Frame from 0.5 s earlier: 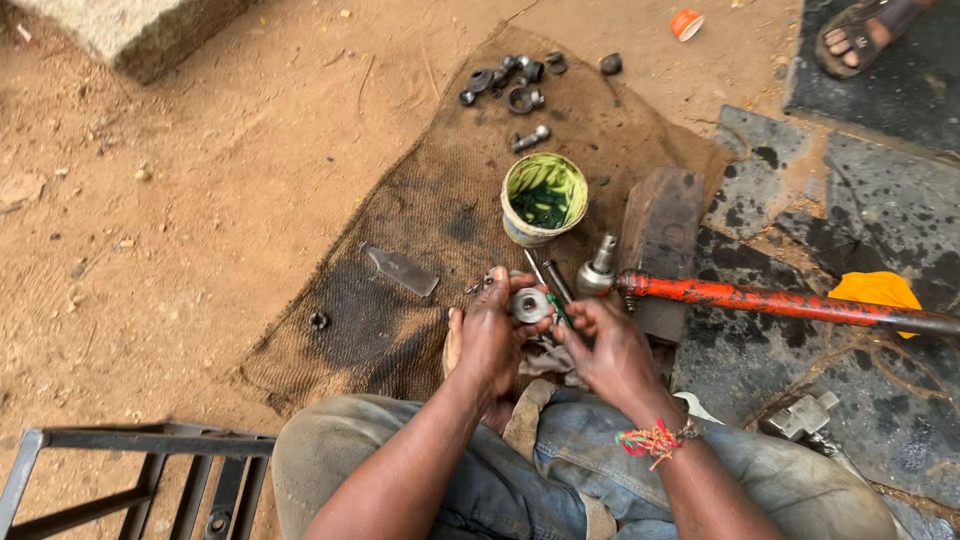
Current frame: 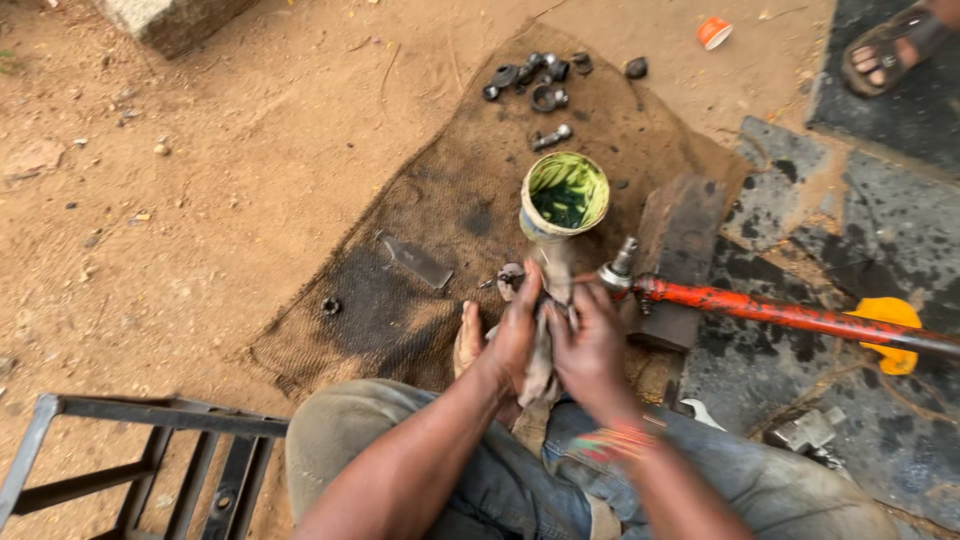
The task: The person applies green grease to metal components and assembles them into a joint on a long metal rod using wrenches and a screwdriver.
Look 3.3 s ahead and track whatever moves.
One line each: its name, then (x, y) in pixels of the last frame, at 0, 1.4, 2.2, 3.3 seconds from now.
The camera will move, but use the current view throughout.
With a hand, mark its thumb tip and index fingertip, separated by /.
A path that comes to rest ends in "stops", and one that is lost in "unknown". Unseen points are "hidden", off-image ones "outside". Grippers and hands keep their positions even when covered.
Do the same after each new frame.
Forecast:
dirty grey rag: (545, 333) (573, 330) (555, 350) (568, 323)
left hand: (523, 263)/(576, 279) (415, 264)/(409, 227) (398, 266)/(402, 249) (598, 346)/(596, 316)
right hand: (565, 303)/(572, 291) (634, 295)/(628, 287) (565, 371)/(566, 369) (597, 337)/(584, 326)

